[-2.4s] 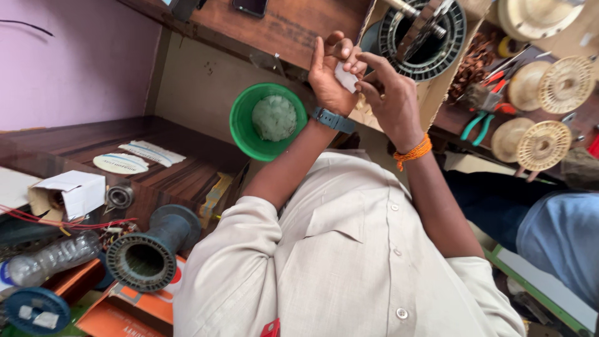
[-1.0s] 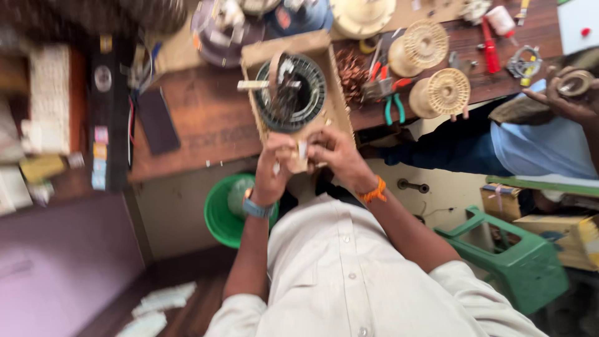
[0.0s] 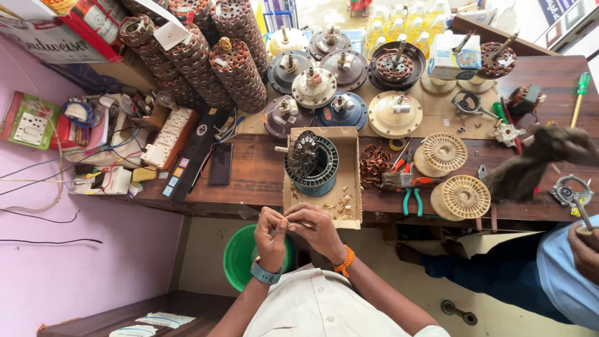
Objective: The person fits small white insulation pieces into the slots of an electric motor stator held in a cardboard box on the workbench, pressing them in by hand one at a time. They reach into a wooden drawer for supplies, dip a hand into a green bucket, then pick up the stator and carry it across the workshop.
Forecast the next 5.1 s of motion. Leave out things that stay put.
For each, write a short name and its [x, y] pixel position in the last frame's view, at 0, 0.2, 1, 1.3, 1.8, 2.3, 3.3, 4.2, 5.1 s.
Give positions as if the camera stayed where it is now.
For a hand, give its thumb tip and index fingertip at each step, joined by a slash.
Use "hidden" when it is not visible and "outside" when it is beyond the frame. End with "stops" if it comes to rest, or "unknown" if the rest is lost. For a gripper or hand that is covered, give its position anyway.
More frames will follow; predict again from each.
wooden drawer: hidden hidden hidden hidden hidden hidden [209, 210] [192, 214] [158, 231]
small white insulation piece: hidden hidden [293, 199] [305, 165] hidden hidden hidden hidden hidden
left hand: [285, 218]/[281, 228] [289, 212]/[286, 222] [249, 210]/[251, 208] [289, 190]/[282, 171] [297, 173]/[287, 162] [301, 174]/[291, 150] [230, 217]/[233, 216] [185, 236]/[184, 226] [208, 225]/[207, 227]
right hand: [288, 227]/[288, 219] [295, 221]/[295, 216] [293, 201]/[294, 201] [308, 166]/[308, 166] [297, 156]/[298, 154] [305, 156]/[307, 152] [291, 224]/[287, 220] [262, 293]/[268, 288] [275, 296]/[280, 295]

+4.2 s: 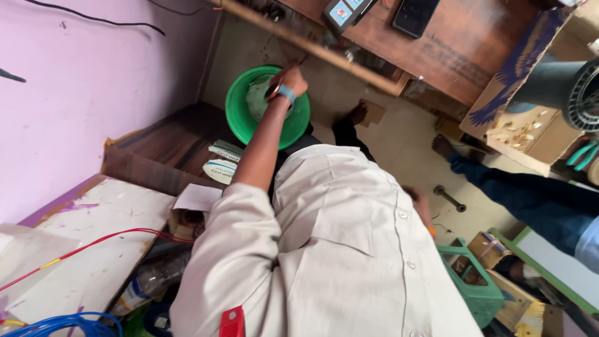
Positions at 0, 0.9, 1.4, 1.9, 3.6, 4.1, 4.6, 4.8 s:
wooden drawer: [314, 42] [278, 60] stops
left hand: [303, 77]/[298, 57] [344, 77]/[340, 77] [345, 77]/[356, 70] unknown
right hand: [397, 185]/[396, 179] [405, 190]/[403, 187] [400, 211]/[398, 208] [408, 206]/[405, 202] [385, 212]/[383, 208] [388, 209]/[384, 205] [374, 219]/[372, 215] [372, 222]/[370, 218]

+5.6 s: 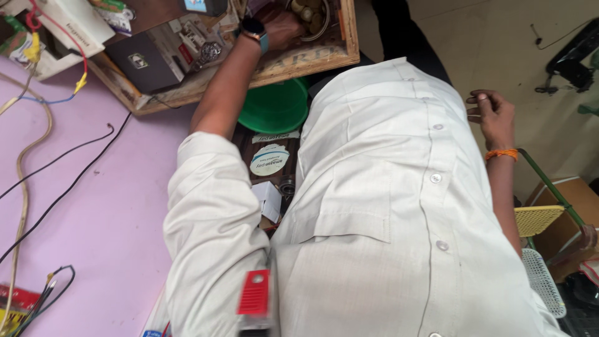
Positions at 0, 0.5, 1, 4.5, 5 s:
left hand: [302, 36]/[302, 34] [305, 36]/[310, 29] [304, 23]/[309, 10] [260, 74]/[259, 71] outside
right hand: [479, 92]/[471, 91] [471, 87]/[461, 87] [479, 78]/[465, 82] unknown

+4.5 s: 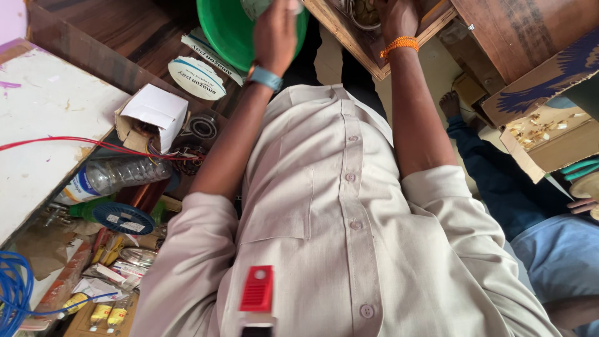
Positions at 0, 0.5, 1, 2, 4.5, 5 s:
stack of white insulation pieces: hidden hidden hidden hidden [590, 211] [535, 155]
small white roll: hidden [429, 68] [425, 93] [419, 127] hidden hidden
left hand: outside outside [393, 52]/[383, 55] outside outside [523, 113]/[577, 129]

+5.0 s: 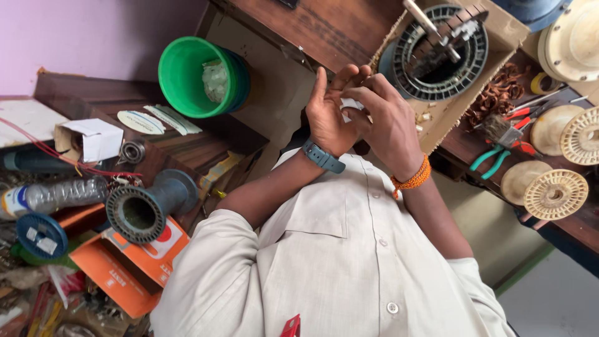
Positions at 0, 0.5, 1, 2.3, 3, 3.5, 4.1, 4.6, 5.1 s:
slotted motor stator with shaft: [447, 42] [447, 42] [447, 42] [442, 35] [447, 30] [441, 30] [449, 33] stops
stack of white insulation pieces: [351, 105] [321, 62] hidden hidden hidden hidden [359, 75] [348, 71] [347, 65]
small white insulation piece: hidden [318, 47] [372, 88] [423, 61] [440, 41] hidden hidden hidden hidden
left hand: [318, 71]/[352, 68] [305, 21]/[329, 25] [364, 79]/[368, 76] [411, 70]/[405, 50] [424, 60]/[437, 16] [413, 59]/[427, 18] [347, 19]/outside [353, 20]/[390, 28] [352, 20]/[385, 34]
right hand: [345, 115]/[344, 93] [318, 72]/[320, 51] [380, 87]/[380, 80] [427, 64]/[434, 63] [439, 48]/[449, 43] [438, 41]/[445, 40] [361, 78]/[369, 60] [357, 68]/[360, 60] [356, 67]/[358, 54]

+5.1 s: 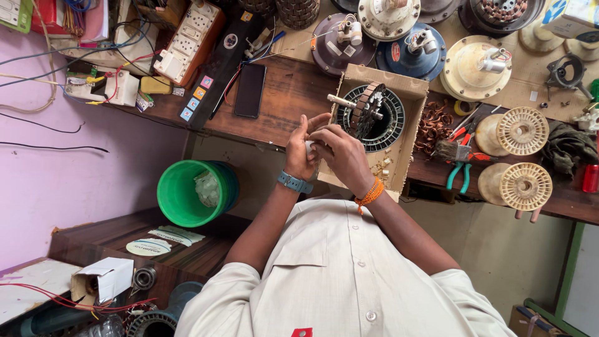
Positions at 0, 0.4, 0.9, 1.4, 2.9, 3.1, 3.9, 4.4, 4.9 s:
small white insulation piece: hidden hidden hidden hidden [342, 136] [345, 139] [337, 153] [365, 127] hidden
left hand: [301, 116]/[329, 117] [299, 120]/[330, 123] [299, 116]/[328, 119] [306, 121]/[318, 129] [325, 136]/[331, 122] [330, 144]/[336, 127] [336, 153]/[329, 155] [359, 140]/[346, 116] [360, 130]/[354, 99]
right hand: [315, 148]/[312, 139] [315, 150]/[313, 143] [314, 147]/[310, 124] [314, 152]/[310, 134] [349, 133]/[346, 126] [351, 138]/[350, 135] [338, 160]/[342, 153] [367, 129]/[371, 128] [370, 112]/[375, 104]

